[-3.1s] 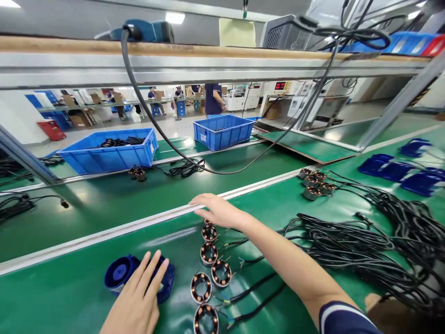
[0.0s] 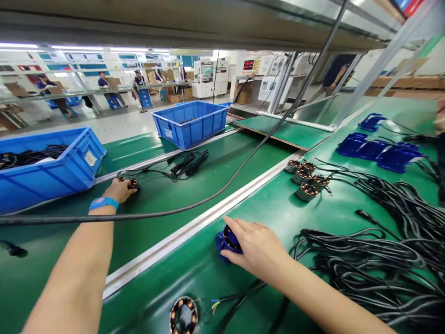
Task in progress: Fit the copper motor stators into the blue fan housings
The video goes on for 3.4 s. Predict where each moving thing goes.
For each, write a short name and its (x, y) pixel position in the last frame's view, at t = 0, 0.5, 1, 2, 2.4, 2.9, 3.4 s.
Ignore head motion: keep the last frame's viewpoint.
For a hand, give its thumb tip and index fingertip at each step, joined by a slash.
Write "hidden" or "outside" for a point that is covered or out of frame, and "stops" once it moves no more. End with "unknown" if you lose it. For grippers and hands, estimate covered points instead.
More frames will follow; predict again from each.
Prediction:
blue fan housing: (229, 243) (236, 250) stops
blue fan housing: outside outside outside outside (193, 279) (203, 293) (215, 313)
copper stator with black cord: hidden (182, 321) (184, 309) (193, 267) (198, 261) (200, 271) (212, 275)
right hand: (225, 253)/(224, 220) outside outside (198, 297)/(190, 286) (205, 299)/(198, 282) (209, 302)/(204, 289) (221, 312)/(218, 279)

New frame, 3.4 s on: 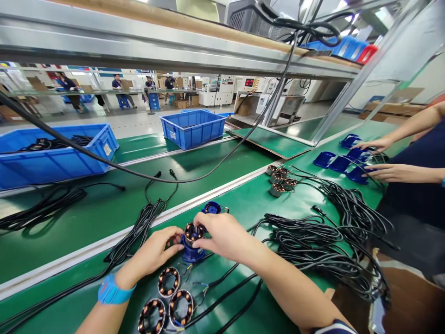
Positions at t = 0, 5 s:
blue fan housing: (193, 248) (235, 195)
copper stator with black cord: (194, 232) (236, 189)
left hand: (184, 245)/(185, 238) outside
right hand: (196, 245)/(197, 228) outside

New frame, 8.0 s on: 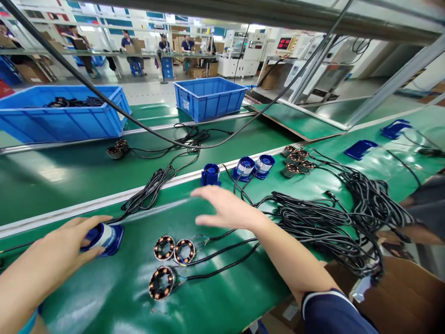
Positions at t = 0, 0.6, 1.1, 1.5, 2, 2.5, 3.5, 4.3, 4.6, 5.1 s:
blue fan housing: hidden (163, 217) (189, 218) (196, 219) (201, 215) (201, 206) (203, 207) stops
blue fan housing: outside outside outside outside outside outside outside outside outside (130, 263)
copper stator with black cord: (184, 251) (195, 200) (191, 208) (198, 211) (205, 214) (203, 208) (206, 203) stops
copper stator with black cord: (164, 248) (164, 248) (164, 248) (164, 248) (164, 248) (164, 248) (164, 248) (166, 246) (178, 213) (171, 223)
pair of corded copper stators: (118, 149) (118, 149) (118, 149) (118, 149) (118, 149) (157, 135) outside stops
right hand: (199, 220)/(192, 194) (195, 214)/(196, 197) (196, 221)/(196, 201) (203, 221)/(199, 202) (197, 233)/(202, 202) (199, 223)/(202, 198) (205, 209)/(207, 192) (163, 263)/(166, 246) (177, 225)/(177, 216) (173, 238)/(168, 231)

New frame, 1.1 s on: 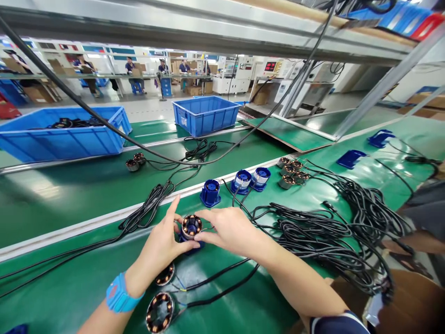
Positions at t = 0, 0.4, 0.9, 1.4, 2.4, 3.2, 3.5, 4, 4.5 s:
blue fan housing: (189, 237) (196, 238) (201, 234) (201, 224) (203, 224) stops
blue fan housing: outside outside outside outside outside outside outside (129, 290) (165, 280)
copper stator with black cord: (191, 225) (198, 229) (205, 232) (203, 225) (206, 219) stops
copper stator with black cord: (164, 274) (164, 274) (164, 274) (164, 274) (164, 274) (165, 268) (178, 231) (171, 242) (171, 264)
pair of corded copper stators: (136, 162) (136, 162) (136, 162) (158, 153) outside stops
left hand: (196, 242)/(178, 198) (201, 246)/(185, 200) (160, 184)/(149, 166) (161, 163)/(156, 154) unknown
right hand: (196, 240)/(196, 218) (204, 239)/(199, 219) (198, 252)/(202, 219) (200, 241)/(202, 215) (205, 226)/(207, 207) (163, 288)/(165, 268) (177, 244)/(177, 234) (173, 260)/(168, 252) (181, 286)/(172, 259)

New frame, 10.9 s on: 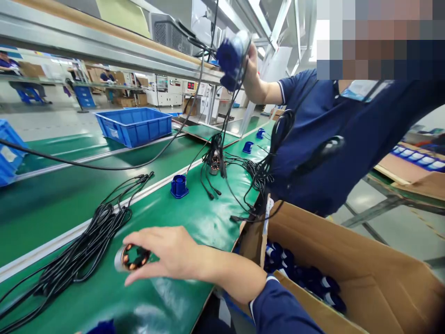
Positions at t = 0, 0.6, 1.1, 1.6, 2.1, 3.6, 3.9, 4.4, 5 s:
blue fan housing: hidden (156, 256) (165, 251) (170, 255) (171, 258) (168, 226) (172, 217) (176, 207) (176, 209)
copper stator with black cord: (133, 256) (161, 211) (170, 237) (171, 246) (172, 254) (167, 222) (172, 213) (176, 202) (176, 204)
bundled black power cord: hidden hidden (220, 181) (220, 181) (220, 181) (227, 182) (243, 175) (239, 178) (239, 178)
right hand: (124, 285)/(126, 244) (152, 235)/(158, 197) (167, 264)/(162, 227) (163, 277)/(166, 238) (185, 286)/(177, 239) (224, 177)/(227, 182) (248, 169)/(246, 170) (244, 261)/(247, 235) (252, 236)/(255, 248)

